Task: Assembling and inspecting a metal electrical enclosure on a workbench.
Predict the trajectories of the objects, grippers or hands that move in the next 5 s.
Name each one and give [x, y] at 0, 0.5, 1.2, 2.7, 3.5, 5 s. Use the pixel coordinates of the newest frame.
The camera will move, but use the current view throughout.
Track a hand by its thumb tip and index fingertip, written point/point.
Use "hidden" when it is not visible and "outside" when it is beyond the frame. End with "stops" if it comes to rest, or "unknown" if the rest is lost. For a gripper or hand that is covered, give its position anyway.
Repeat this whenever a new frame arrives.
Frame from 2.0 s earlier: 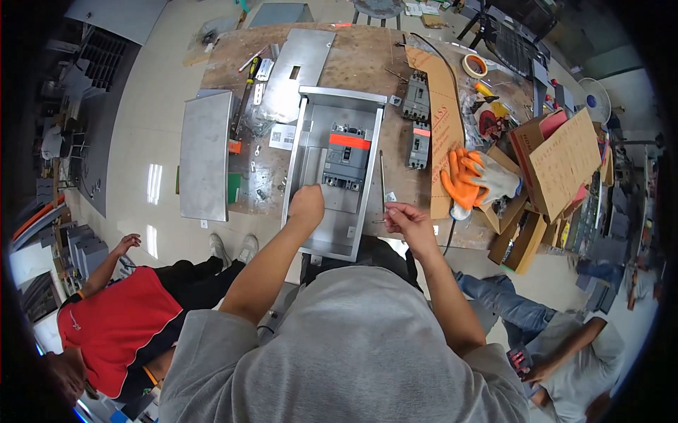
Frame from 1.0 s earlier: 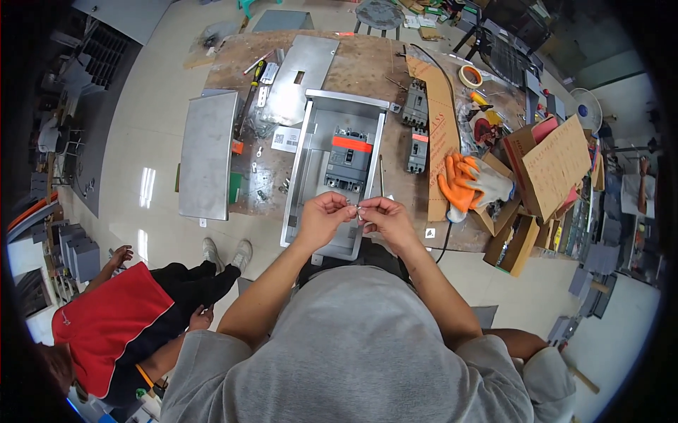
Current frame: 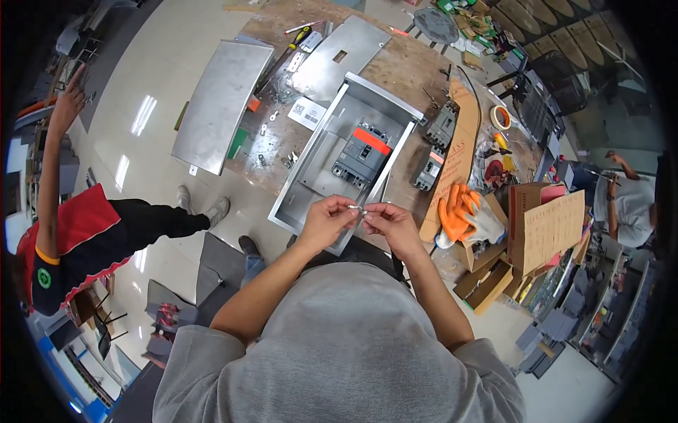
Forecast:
metal T-handle socket wrench: [383, 190] [383, 190] [383, 190] [420, 186] [340, 194] [318, 186]
small metal bolt with lug: [360, 210] [366, 213] [360, 215] [331, 192] [323, 181] hidden
left hand: [353, 212]/[354, 206] [362, 218]/[362, 210] [356, 223]/[355, 216] [331, 195]/[329, 193] [319, 183]/[320, 180] [316, 183]/[315, 182]
right hand: [369, 215]/[364, 209] [374, 219]/[370, 215] [366, 215]/[363, 211] [425, 217]/[428, 208] [359, 206]/[357, 198] [338, 189]/[338, 188]

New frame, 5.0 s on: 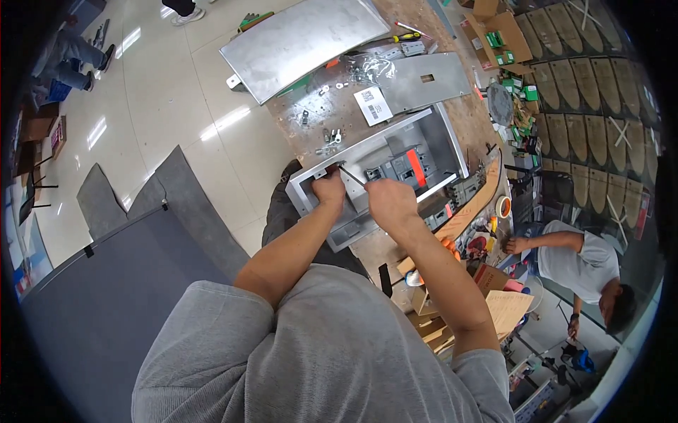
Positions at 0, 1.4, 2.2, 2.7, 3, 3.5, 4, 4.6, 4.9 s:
metal T-handle socket wrench: [355, 179] [345, 164] [359, 175] [367, 171] [364, 172] [366, 179] [367, 174] hidden hidden
left hand: [335, 169]/[334, 167] [349, 166]/[338, 163] [358, 177]/[356, 171] [353, 174]/[355, 162] [356, 177]/[358, 165] [353, 178]/[354, 168] [353, 174]/[354, 164] [345, 171]/[339, 159] [326, 163]/[332, 158]
right hand: [373, 194]/[370, 192] [349, 158]/[365, 166] [357, 152]/[373, 153] [369, 188]/[372, 179] [369, 165]/[380, 168] [370, 200]/[369, 173] [368, 182]/[377, 171] [360, 148]/[357, 164] [340, 176]/[346, 174]

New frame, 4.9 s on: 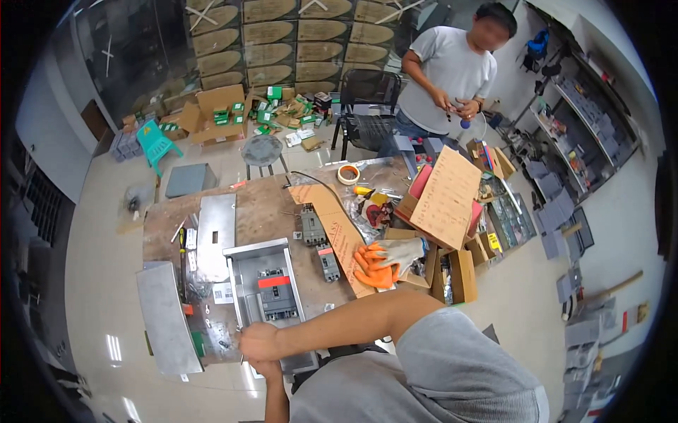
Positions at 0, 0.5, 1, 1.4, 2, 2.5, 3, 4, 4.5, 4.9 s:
left hand: [256, 345]/[253, 339] [260, 346]/[260, 341] [269, 346]/[264, 343] [268, 348]/[265, 345] [259, 350]/[257, 341] [258, 364]/[255, 355] [260, 379]/[256, 370] [281, 328]/[276, 316] [279, 341]/[274, 337] [264, 332]/[264, 329]
right hand: [250, 352]/[253, 346] [251, 355]/[252, 352] [246, 352]/[243, 346] [248, 354]/[246, 347] [244, 352]/[243, 348] [251, 355]/[251, 351] [249, 353]/[243, 342] [236, 349]/[236, 346] [261, 347]/[268, 341] [259, 353]/[239, 335]

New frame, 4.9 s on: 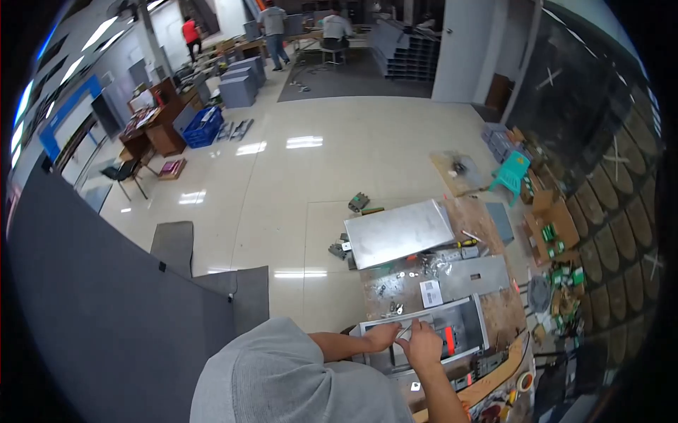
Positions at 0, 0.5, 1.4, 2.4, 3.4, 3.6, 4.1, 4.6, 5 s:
metal T-handle socket wrench: [404, 331] [406, 334] [405, 333] [380, 310] [392, 293] [380, 302] [379, 309] [377, 316] [378, 317]
left hand: [397, 331]/[397, 330] [398, 335]/[401, 332] [397, 336]/[398, 334] [390, 322]/[387, 321] [392, 314]/[390, 312] [381, 320]/[383, 319] [390, 326]/[394, 320] [388, 326]/[386, 326] [390, 326]/[388, 325]
right hand: [396, 336]/[413, 319] [397, 337]/[405, 333] [407, 337]/[422, 328] outside outside [410, 380]/[428, 362] [392, 330]/[399, 317] [427, 413]/[446, 416] [439, 415]/[445, 416]

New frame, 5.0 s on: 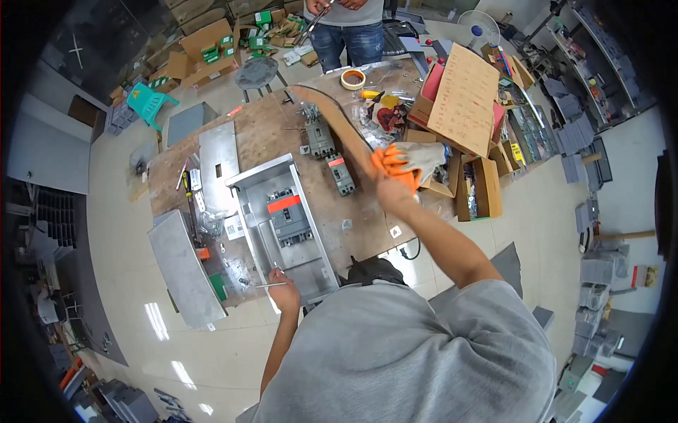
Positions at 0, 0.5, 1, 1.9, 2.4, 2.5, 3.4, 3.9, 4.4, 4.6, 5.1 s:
metal T-handle socket wrench: [271, 284] [258, 285] hidden hidden hidden hidden hidden hidden hidden hidden [271, 261]
left hand: [277, 271]/[279, 270] [280, 273]/[278, 263] [282, 276]/[277, 266] [287, 265]/[276, 259] [288, 266]/[294, 272] [285, 269]/[291, 275] [284, 281]/[285, 282] [296, 278]/[293, 275] [299, 273]/[297, 265] [299, 277]/[299, 267] [300, 259]/[296, 258]
right hand: [384, 189]/[385, 179] [272, 280]/[253, 276] [271, 289]/[269, 283] [265, 288]/[262, 284] [269, 294]/[267, 288] [268, 294]/[266, 288] [277, 291]/[274, 285] [282, 287]/[281, 283] [268, 288]/[270, 281] [263, 279]/[266, 273] [270, 256]/[278, 255]

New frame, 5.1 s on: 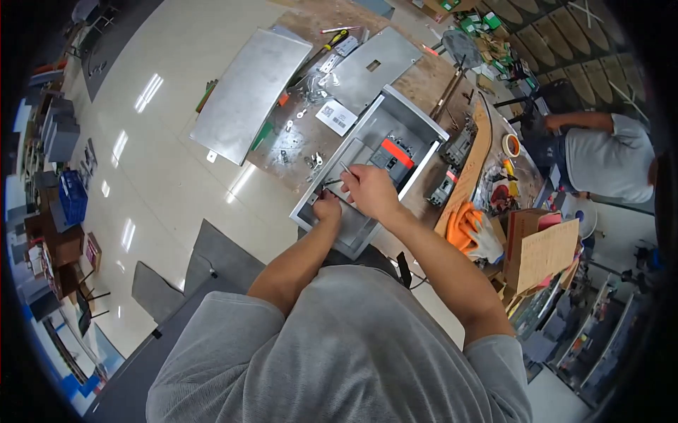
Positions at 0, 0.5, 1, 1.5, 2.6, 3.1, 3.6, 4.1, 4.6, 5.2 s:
metal T-handle socket wrench: [339, 181] [337, 183] [336, 185] [334, 188] [318, 191] [314, 194] [325, 192] [321, 192] [331, 193] [333, 192]
left hand: [329, 190]/[327, 187] [328, 194]/[326, 193] [335, 178]/[329, 184] [335, 177]/[331, 183] [329, 185]/[331, 182] [325, 193]/[326, 185] [332, 184]/[328, 182] [328, 187]/[328, 185] [340, 191]/[339, 195] [337, 186]/[330, 189]
right hand: [346, 177]/[349, 183] [329, 200]/[332, 195] [332, 194]/[329, 166] [339, 190]/[342, 177] [333, 193]/[339, 188] [333, 209]/[339, 207] [341, 203]/[347, 203] [341, 202]/[347, 200] [340, 204]/[346, 205] [337, 198]/[335, 208]

